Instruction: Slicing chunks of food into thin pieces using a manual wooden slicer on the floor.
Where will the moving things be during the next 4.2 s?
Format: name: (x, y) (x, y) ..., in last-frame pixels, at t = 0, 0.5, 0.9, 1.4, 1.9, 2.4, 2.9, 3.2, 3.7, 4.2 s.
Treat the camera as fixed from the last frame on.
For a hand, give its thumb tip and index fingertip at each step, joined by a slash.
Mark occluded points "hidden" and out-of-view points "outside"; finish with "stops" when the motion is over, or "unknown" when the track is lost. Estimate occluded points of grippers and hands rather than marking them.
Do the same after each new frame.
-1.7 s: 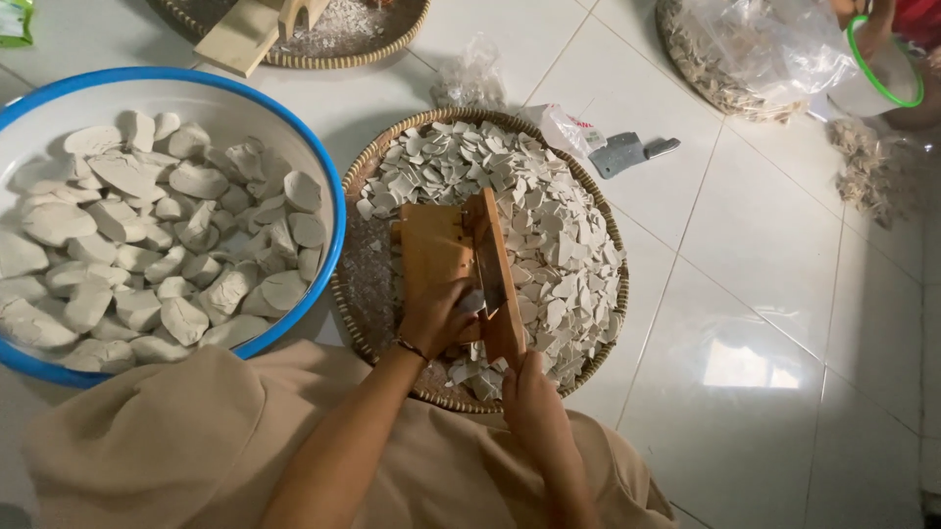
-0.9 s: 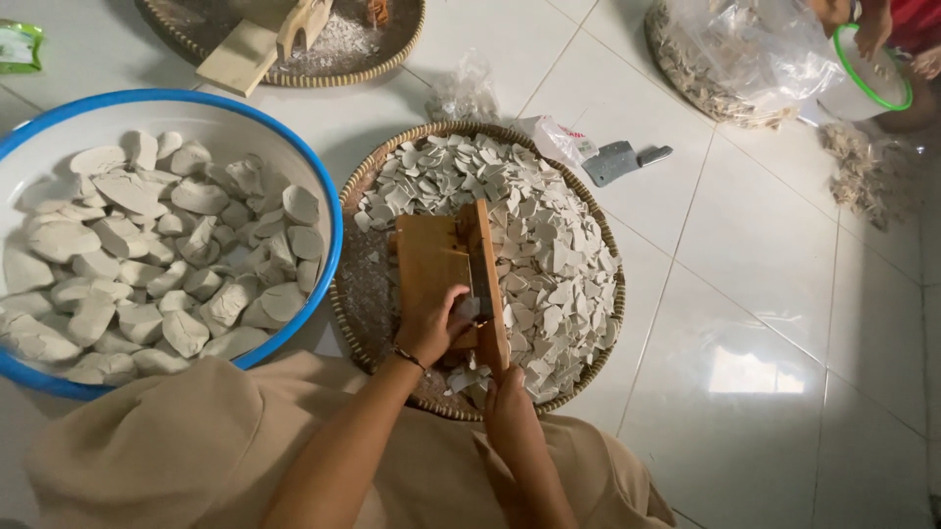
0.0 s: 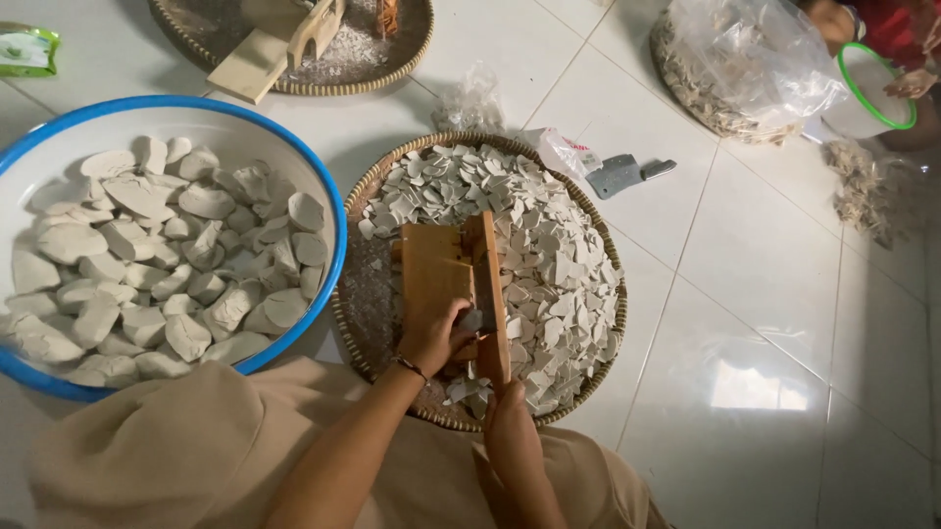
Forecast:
left hand: (468, 327)/(468, 305) (455, 323)/(462, 300) (476, 313)/(473, 318) (466, 322)/(467, 306) (472, 325)/(468, 311) (478, 326)/(476, 317) (460, 330)/(468, 315) (453, 326)/(466, 325) (474, 320)/(469, 331) (470, 330)/(471, 312)
right hand: (488, 404)/(502, 398) (491, 417)/(504, 412) (511, 387)/(514, 387) (497, 398)/(500, 404) (491, 398)/(497, 396) (512, 386)/(513, 393) (501, 400)/(503, 399) (490, 398)/(498, 399) (511, 390)/(514, 390) (506, 392)/(507, 394)

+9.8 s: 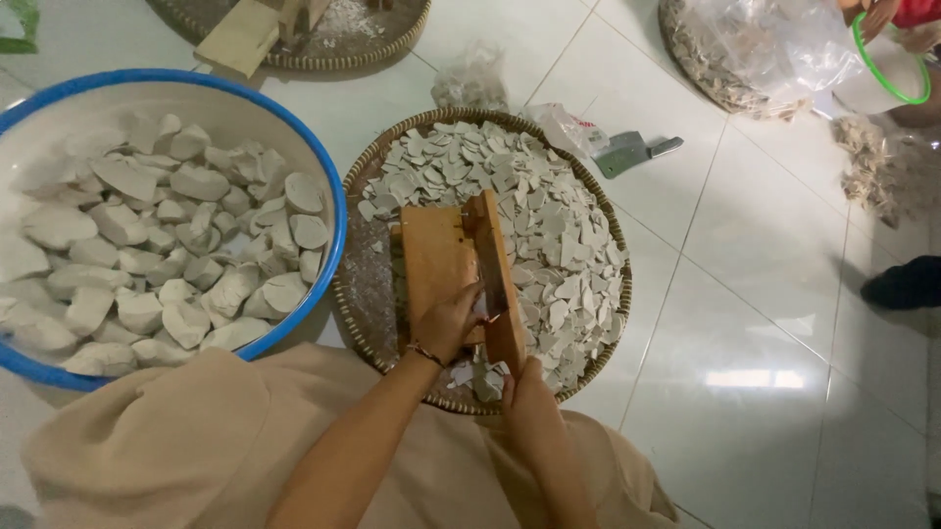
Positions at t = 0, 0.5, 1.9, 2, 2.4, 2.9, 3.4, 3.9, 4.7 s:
left hand: (486, 314)/(482, 282) (484, 316)/(486, 296) (462, 305)/(480, 282) (468, 309)/(477, 284) (478, 310)/(480, 286) (480, 309)/(481, 307) (471, 304)/(474, 292) (462, 310)/(478, 287) (477, 304)/(484, 291)

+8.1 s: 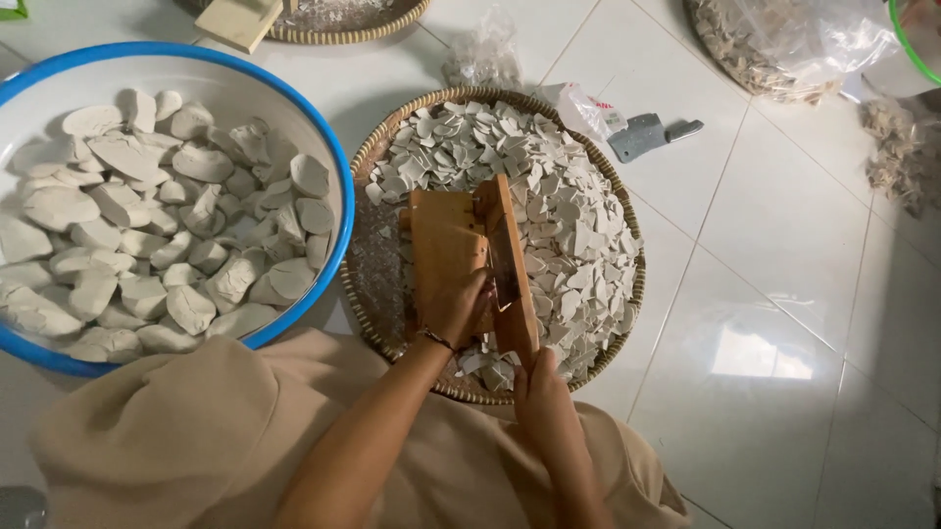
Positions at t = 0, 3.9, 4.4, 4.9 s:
off-white food chunk: hidden (73, 191) (49, 190) (431, 263)
left hand: (491, 286)/(486, 278) (102, 229)/(79, 197) (78, 213)/(31, 151) (448, 286)/(431, 221)

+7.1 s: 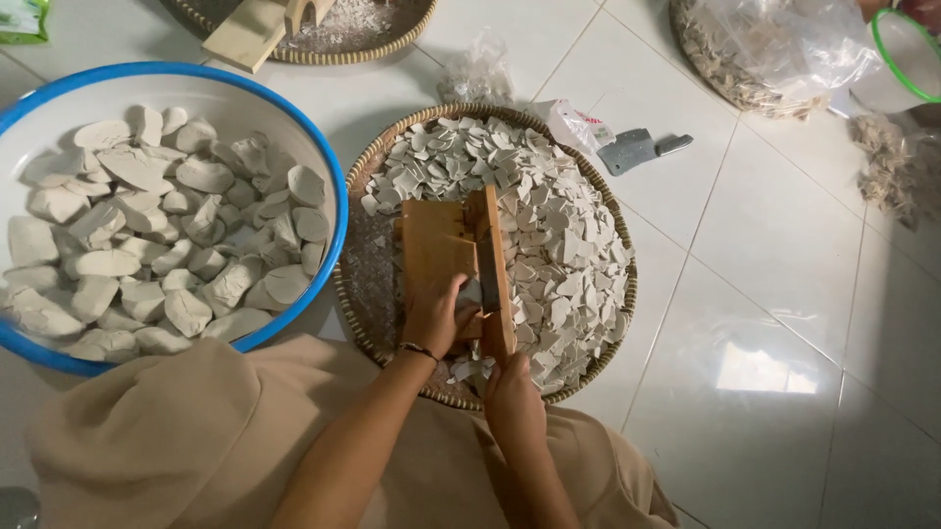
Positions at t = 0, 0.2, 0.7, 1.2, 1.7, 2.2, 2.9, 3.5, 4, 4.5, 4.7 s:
left hand: (472, 302)/(464, 275) (473, 306)/(471, 279) (472, 305)/(471, 278) (475, 303)/(466, 277) (470, 305)/(467, 277) (477, 304)/(468, 277) (475, 301)/(470, 278) (479, 304)/(469, 278) (475, 305)/(470, 278) (476, 302)/(474, 290) (462, 301)/(474, 304)
right hand: (499, 368)/(503, 377) (495, 371)/(505, 378) (514, 363)/(518, 368) (503, 370)/(508, 373) (495, 370)/(502, 375) (504, 367)/(508, 370) (497, 370)/(503, 375) (508, 368)/(510, 372) (495, 371)/(504, 375) (504, 368)/(509, 357) (505, 357)/(519, 333)

